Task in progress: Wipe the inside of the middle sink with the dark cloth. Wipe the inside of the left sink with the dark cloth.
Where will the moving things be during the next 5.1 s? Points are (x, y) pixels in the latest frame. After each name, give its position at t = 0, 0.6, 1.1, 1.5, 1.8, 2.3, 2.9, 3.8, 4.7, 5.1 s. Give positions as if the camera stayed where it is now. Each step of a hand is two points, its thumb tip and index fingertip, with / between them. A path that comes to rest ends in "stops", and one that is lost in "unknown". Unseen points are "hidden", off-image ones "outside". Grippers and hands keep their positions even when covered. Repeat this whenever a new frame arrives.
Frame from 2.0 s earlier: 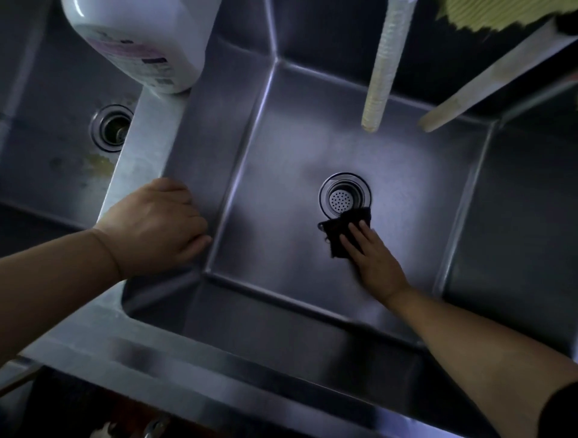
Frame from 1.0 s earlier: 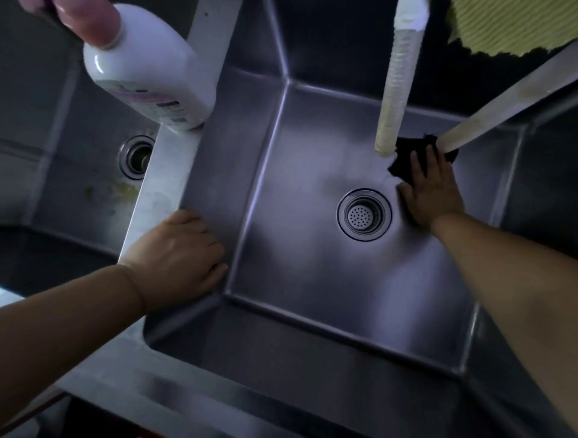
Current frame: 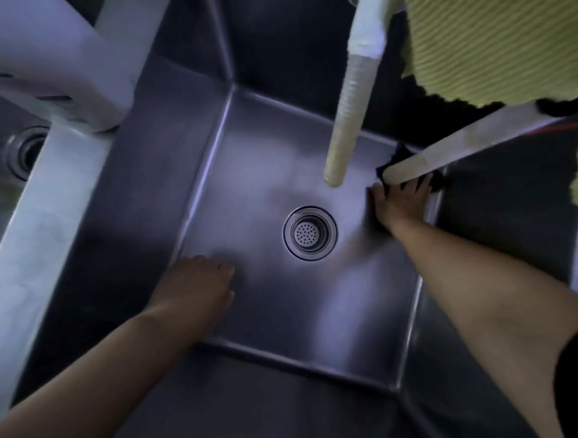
dark brown cloth: (408, 169) (259, 190) (333, 291) (273, 305) outside hidden outside outside outside outside
left hand: (237, 281)/(234, 261) (229, 281)/(226, 258) (243, 330)/(241, 296) (200, 379)/(197, 324) outside unknown
right hand: (376, 184)/(401, 168) (252, 222)/(243, 195) (337, 300)/(323, 283) (294, 321)/(271, 265) outside unknown

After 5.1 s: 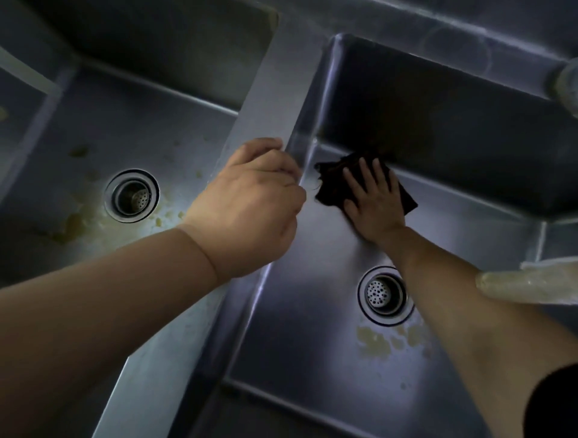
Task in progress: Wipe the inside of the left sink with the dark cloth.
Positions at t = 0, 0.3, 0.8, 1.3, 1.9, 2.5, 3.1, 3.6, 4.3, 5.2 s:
dark brown cloth: (361, 187) (328, 240) (277, 346) (330, 177) (440, 219) (406, 362) (376, 243) (441, 318) (400, 317) (409, 315)
left hand: (286, 205)/(286, 212) (286, 208)/(287, 215) (285, 202)/(287, 215) (289, 199)/(287, 212) (295, 207)/(286, 213) (292, 211)/(283, 216) (300, 212)/(283, 217) (302, 220)/(283, 216) (343, 332)/(376, 283) (338, 335)/(377, 280)
right hand: (346, 200)/(348, 170) (312, 264)/(311, 231) (266, 366)/(260, 349) (311, 180)/(313, 158) (432, 227)/(447, 204) (374, 379)/(395, 336) (360, 250)/(367, 217) (418, 320)/(435, 292) (369, 316)/(374, 294) (367, 317)/(377, 282)

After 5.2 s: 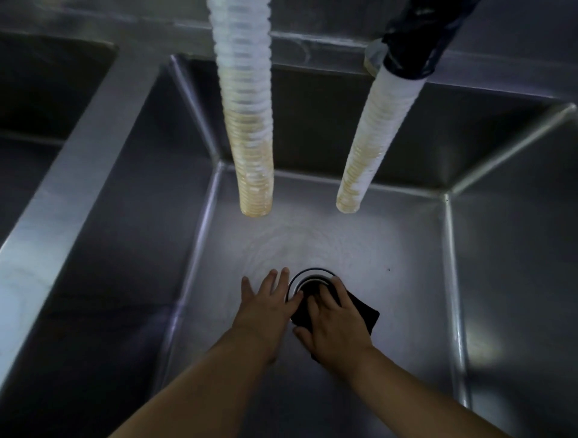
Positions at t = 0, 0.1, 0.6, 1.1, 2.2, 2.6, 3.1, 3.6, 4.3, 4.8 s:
dark brown cloth: (336, 312) (336, 313) (341, 318) (356, 326) (237, 202) (324, 204) (385, 280) (389, 292) (420, 222) (426, 400)
left hand: (268, 354)/(301, 283) (267, 353)/(301, 283) (267, 354)/(302, 282) (273, 353)/(302, 277) (273, 366)/(290, 278) (272, 365)/(291, 274) (274, 365)/(290, 274) (415, 301)/(387, 264) (450, 250)/(446, 208) outside/(444, 428)
right hand: (292, 324)/(300, 284) (291, 325)/(299, 284) (303, 323)/(306, 308) (347, 346)/(335, 317) (218, 216)/(211, 192) (306, 211)/(303, 184) (357, 295)/(363, 257) outside outside outside

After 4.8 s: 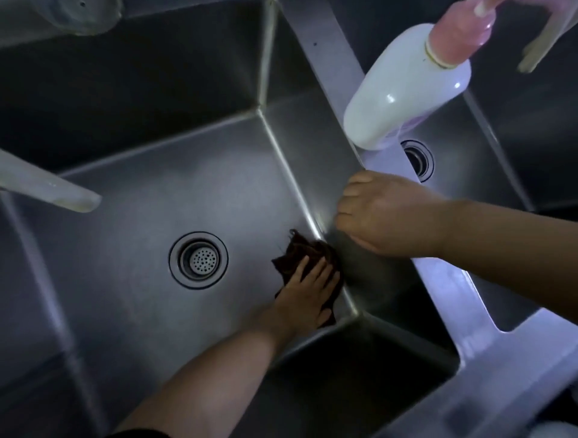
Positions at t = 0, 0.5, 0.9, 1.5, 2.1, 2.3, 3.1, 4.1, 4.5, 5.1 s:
dark brown cloth: (308, 274) (248, 245) (208, 168) (233, 331) (175, 324) (244, 296) (234, 331) (197, 227) (225, 293) (194, 370)
left hand: (323, 316)/(325, 282) (265, 277)/(274, 237) (245, 187)/(230, 146) (240, 382)/(254, 346) (206, 368)/(199, 306) (272, 329)/(274, 279) (242, 375)/(259, 338) (245, 235)/(227, 203) (266, 320)/(262, 279) (69, 410)/(70, 366)
right hand: (349, 221)/(359, 228) (323, 270)/(313, 268) (347, 282)/(328, 274) (322, 266)/(316, 269) (324, 257)/(315, 257) (342, 242)/(326, 239) (354, 247)/(356, 257) (336, 243)/(348, 252) (339, 249)/(348, 254) (298, 283)/(294, 281)

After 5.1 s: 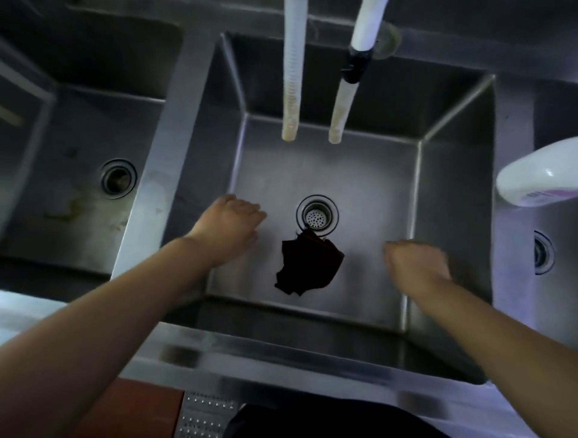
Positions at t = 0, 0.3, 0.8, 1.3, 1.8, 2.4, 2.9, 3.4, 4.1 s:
dark brown cloth: (308, 263) (303, 259) (262, 271) (258, 197) (298, 144) (244, 225) (255, 142) (323, 150) (258, 169)
left hand: (250, 235)/(258, 216) (200, 209)/(202, 199) (199, 195)/(197, 204) (198, 192)/(195, 203) (197, 191)/(195, 202) (196, 190)/(195, 202) (196, 189)/(206, 175) (190, 185)/(190, 155) (192, 189)/(193, 169)
right hand: (394, 261)/(391, 258) (303, 275)/(305, 256) (283, 309)/(266, 289) (256, 215)/(253, 188) (286, 149)/(306, 128) (249, 253)/(238, 229) (258, 152)/(249, 134) (320, 161)/(335, 140) (249, 186)/(256, 160)

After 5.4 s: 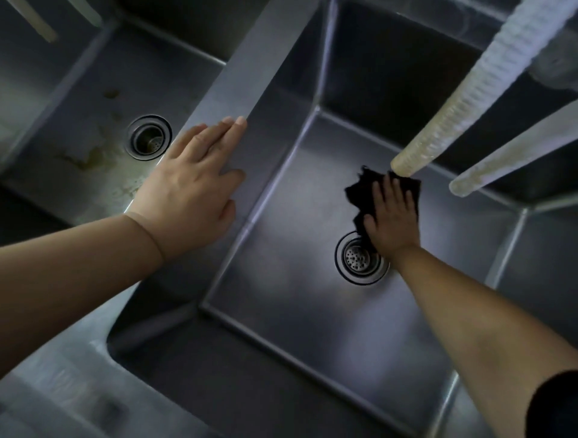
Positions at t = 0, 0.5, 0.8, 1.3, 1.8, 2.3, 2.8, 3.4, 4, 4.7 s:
dark brown cloth: (383, 203) (377, 304) (310, 292) (315, 329) (436, 328) (440, 208) (330, 150) (289, 304) (258, 352) outside
left hand: (227, 197)/(229, 183) (228, 195)/(230, 186) (229, 195)/(229, 186) (250, 212)/(263, 192) (315, 268)/(332, 234) (284, 266)/(285, 231) (276, 235)/(279, 213) (252, 278)/(255, 264) (4, 345)/(39, 319) outside
right hand: (368, 216)/(378, 186) (354, 315)/(373, 287) (286, 307)/(301, 275) (311, 366)/(301, 324) (408, 329)/(438, 312) (425, 188)/(467, 185) (305, 149)/(324, 123) (278, 311)/(267, 320) (286, 359)/(253, 313) outside

